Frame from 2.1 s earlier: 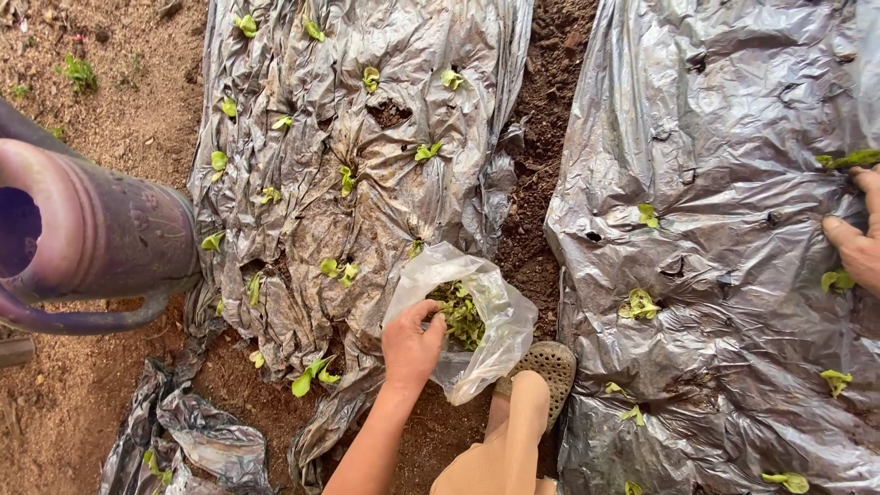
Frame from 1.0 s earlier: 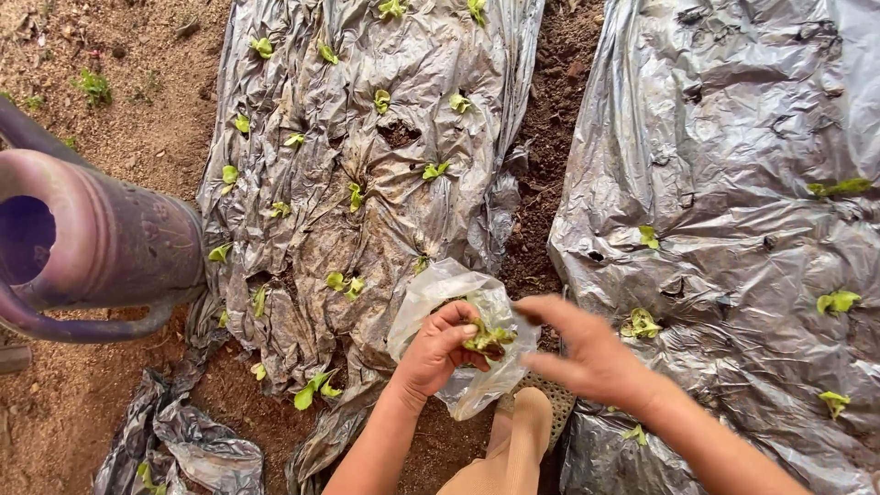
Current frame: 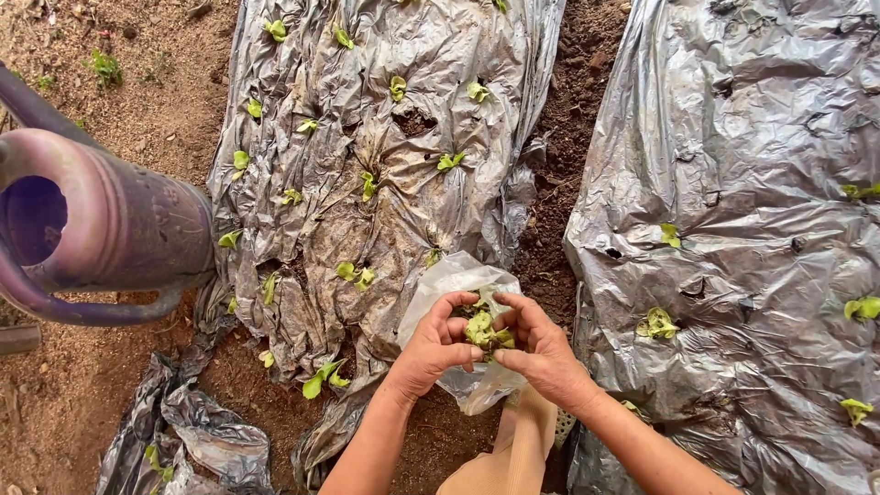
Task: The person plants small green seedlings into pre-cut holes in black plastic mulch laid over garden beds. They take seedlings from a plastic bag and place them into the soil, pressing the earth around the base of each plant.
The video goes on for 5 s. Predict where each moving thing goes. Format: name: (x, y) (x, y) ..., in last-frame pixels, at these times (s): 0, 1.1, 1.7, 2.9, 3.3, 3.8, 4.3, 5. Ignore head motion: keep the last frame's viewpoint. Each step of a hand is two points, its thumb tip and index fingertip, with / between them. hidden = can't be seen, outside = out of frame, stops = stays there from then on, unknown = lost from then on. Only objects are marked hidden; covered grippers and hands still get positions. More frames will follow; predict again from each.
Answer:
small green seedling: (483, 331) (493, 319) (510, 316) (528, 335) (538, 329) (532, 313) (548, 329) (538, 331)
left hand: (482, 353)/(477, 301) (499, 337)/(490, 315) (517, 334)/(509, 306) (549, 349)/(547, 329) (564, 340)/(552, 313) (546, 309)/(535, 299) (550, 320)/(547, 309) (541, 320)/(539, 308)
right hand: (497, 357)/(494, 296) (510, 338)/(508, 328) (527, 337)/(525, 322) (554, 339)/(557, 332) (567, 326)/(560, 319) (558, 323)/(557, 305) (560, 312)/(558, 303) (561, 327)/(564, 313)

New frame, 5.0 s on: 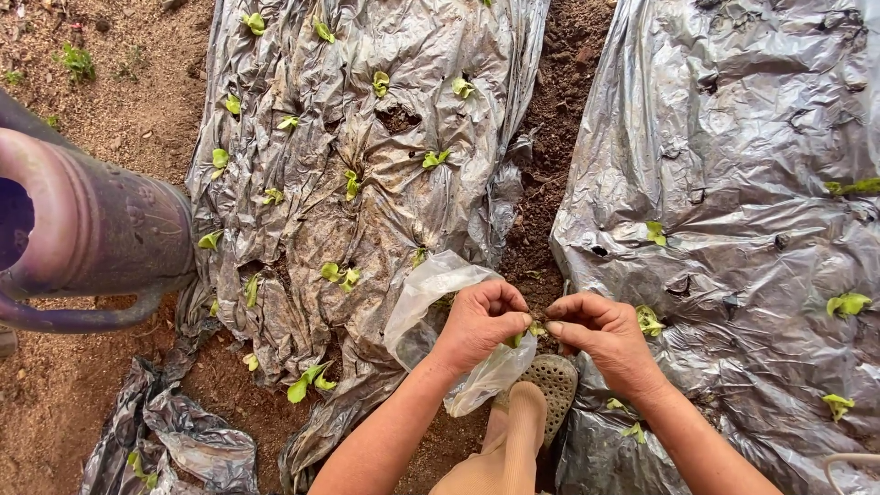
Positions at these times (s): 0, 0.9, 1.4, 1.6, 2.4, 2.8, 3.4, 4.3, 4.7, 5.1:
small green seedling: (527, 331) (512, 324) (522, 332) (538, 321) (590, 263) (620, 150) (654, 107) (655, 113) (659, 122) (661, 122)
left hand: (530, 321)/(528, 309) (518, 310)/(512, 304) (531, 318)/(527, 303) (533, 302)/(534, 301) (593, 274)/(589, 260) (625, 164)/(623, 154) (663, 114)/(655, 110) (666, 122)/(658, 117) (663, 131)/(657, 127) (664, 131)/(660, 126)
right hand: (550, 327)/(553, 313) (542, 323)/(538, 306) (544, 328)/(532, 309) (559, 317)/(555, 301) (603, 272)/(602, 261) (713, 150)/(725, 137) (679, 149)/(705, 111) (671, 177)/(678, 150) (654, 191)/(678, 163) (661, 186)/(681, 174)

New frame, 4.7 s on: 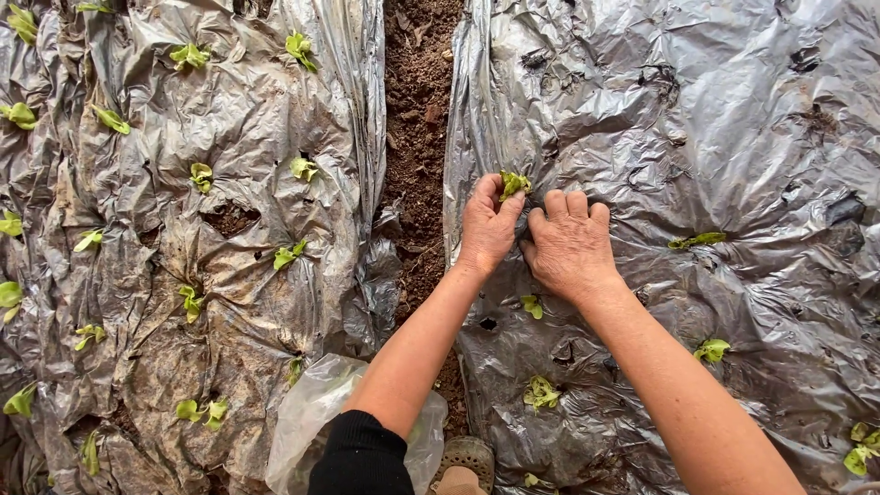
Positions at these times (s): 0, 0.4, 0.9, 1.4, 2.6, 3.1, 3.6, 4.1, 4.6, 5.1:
small green seedling: (514, 183) (515, 185) (513, 218) (513, 224) (505, 203) (514, 202) (537, 208) (527, 211) stops
left hand: (520, 192)/(514, 187) (519, 195)/(515, 189) (515, 231)/(515, 222) (514, 233)/(513, 229) (510, 209)/(508, 203) (518, 208)/(514, 206) (525, 219)/(525, 211) (529, 231)/(521, 201) (524, 229)/(525, 210) (519, 225)/(520, 213)
right hand: (525, 251)/(541, 222) (529, 248)/(546, 233) (546, 212)/(555, 193) (546, 202)/(550, 183) (553, 232)/(540, 223) (551, 231)/(547, 223) (557, 229)/(549, 201) (563, 228)/(547, 194) (545, 226)/(541, 211) (551, 232)/(549, 228)

